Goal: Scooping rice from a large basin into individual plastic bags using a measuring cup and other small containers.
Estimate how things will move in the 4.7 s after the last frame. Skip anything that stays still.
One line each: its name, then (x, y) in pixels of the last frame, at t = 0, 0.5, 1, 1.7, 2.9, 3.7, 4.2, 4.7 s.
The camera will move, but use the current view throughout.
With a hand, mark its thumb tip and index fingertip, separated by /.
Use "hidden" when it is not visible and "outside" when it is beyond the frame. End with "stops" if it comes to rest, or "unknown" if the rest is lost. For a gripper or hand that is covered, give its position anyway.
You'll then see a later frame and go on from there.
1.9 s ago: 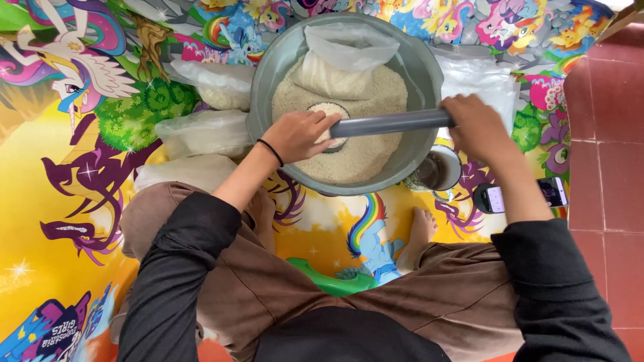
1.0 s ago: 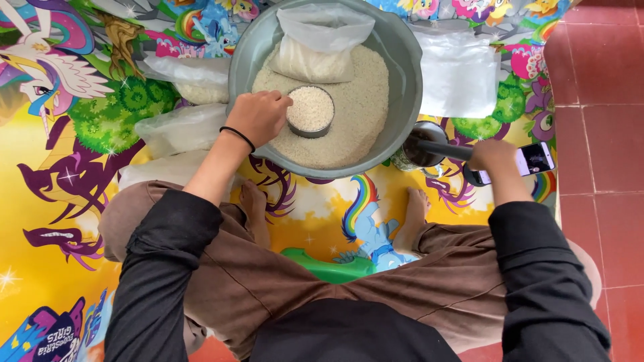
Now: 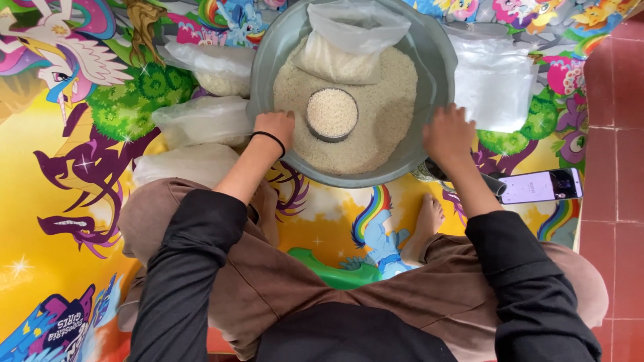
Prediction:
metal measuring cup: (332, 114) (333, 115) (323, 110) (360, 109) (372, 116) stops
open plastic bag of rice: (349, 43) (349, 43) (349, 43) (349, 43) (350, 49) (319, 94) (318, 108) (316, 96)
left hand: (285, 130)/(286, 116) (307, 123)/(309, 98) (316, 128)/(313, 103) (349, 129)/(348, 105) (286, 98)/(282, 87) (296, 95)/(291, 73) (290, 103)/(284, 78) (291, 102)/(293, 89)
right hand: (427, 127)/(441, 118) (342, 140)/(366, 120) (315, 142)/(347, 95) (363, 146)/(375, 89) (351, 75)/(357, 76) (317, 137)/(316, 141) (323, 150)/(323, 155) (325, 121)/(326, 124)

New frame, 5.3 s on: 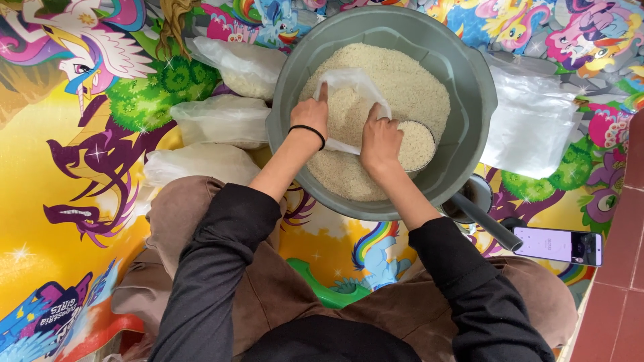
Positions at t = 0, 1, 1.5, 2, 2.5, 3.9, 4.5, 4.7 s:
metal measuring cup: (415, 146) (396, 140) (411, 128) (452, 124) (443, 132) (447, 79) (448, 83) (446, 90)
left hand: (312, 120)/(320, 84) (323, 111)/(324, 80) (359, 114)/(359, 97) (415, 92)/(405, 118) (427, 109)/(418, 112) (401, 92)/(385, 81) (351, 81)/(342, 55) (330, 111)/(339, 108)
right hand: (376, 131)/(380, 109) (371, 156)/(417, 116) (387, 149)/(433, 107) (443, 154)/(476, 79) (445, 174)/(451, 77) (493, 84)/(444, 70) (495, 81)/(461, 73) (489, 85)/(457, 84)

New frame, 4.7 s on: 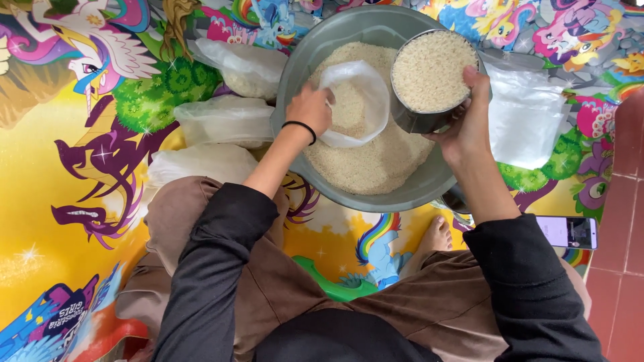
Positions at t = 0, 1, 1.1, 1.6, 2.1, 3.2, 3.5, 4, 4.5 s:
metal measuring cup: (432, 79) (415, 86) (414, 86) (406, 88) (402, 86) (405, 87) (409, 87) (414, 87) (417, 86)
left hand: (323, 109)/(331, 105) (324, 132)/(321, 96) (326, 133)/(321, 95) (323, 132)/(320, 96) stops
right hand: (473, 74)/(444, 76) (445, 74)/(434, 74) (443, 74)/(433, 74) (434, 73)/(434, 83) (431, 74)/(427, 80) (426, 73)/(441, 81) (428, 73)/(443, 80) (429, 73)/(449, 80) (425, 71)/(457, 79)

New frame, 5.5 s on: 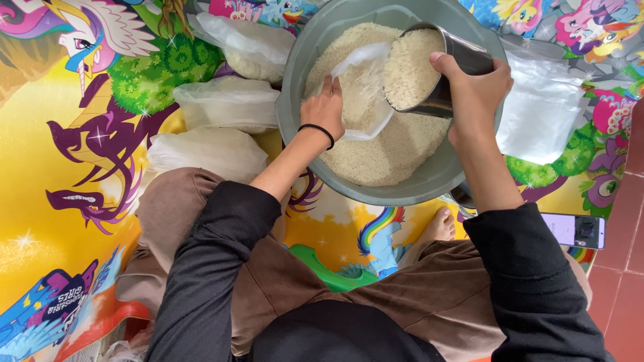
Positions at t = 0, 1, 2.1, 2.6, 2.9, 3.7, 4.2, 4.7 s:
metal measuring cup: (436, 70) (444, 66) (450, 60) (450, 59) (448, 58) (443, 56) stops
right hand: (439, 57)/(482, 59) (443, 54)/(494, 55) (442, 51)/(500, 48) (440, 51)/(500, 45) (437, 52)/(498, 44) (427, 52)/(494, 37) stops

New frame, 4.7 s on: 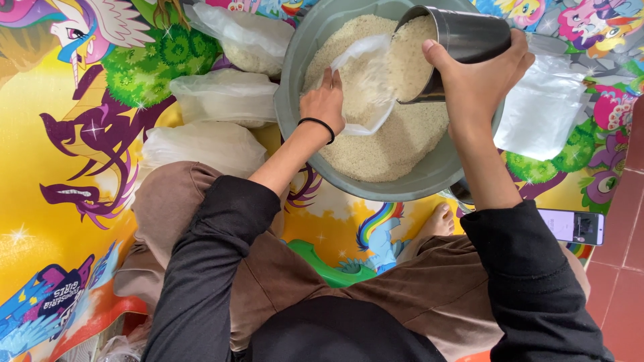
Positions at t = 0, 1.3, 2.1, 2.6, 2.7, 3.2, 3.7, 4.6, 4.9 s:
metal measuring cup: (447, 50) (459, 46) (451, 45) (451, 44) (450, 45) (453, 43) (454, 42) stops
right hand: (429, 45)/(499, 29) (437, 42)/(520, 23) (425, 43)/(518, 19) (422, 43)/(520, 18) (423, 41)/(519, 17) (424, 41)/(518, 16) (425, 41)/(521, 14) (423, 41)/(519, 11) (423, 39)/(525, 8)

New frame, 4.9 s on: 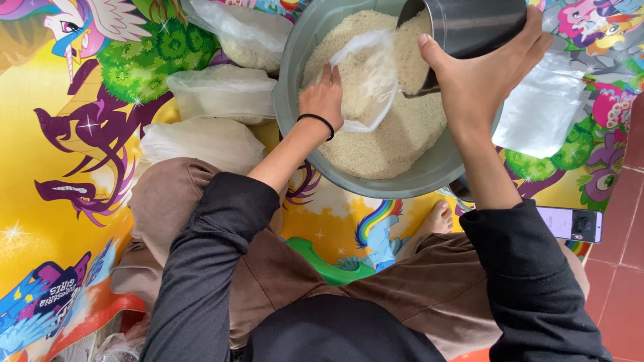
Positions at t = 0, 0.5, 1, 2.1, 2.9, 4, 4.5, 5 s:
right hand: (424, 37)/(527, 5) (428, 34)/(531, 5) (429, 32)/(531, 1) (421, 34)/outside (420, 34)/outside (420, 33)/outside (415, 33)/outside (412, 34)/outside

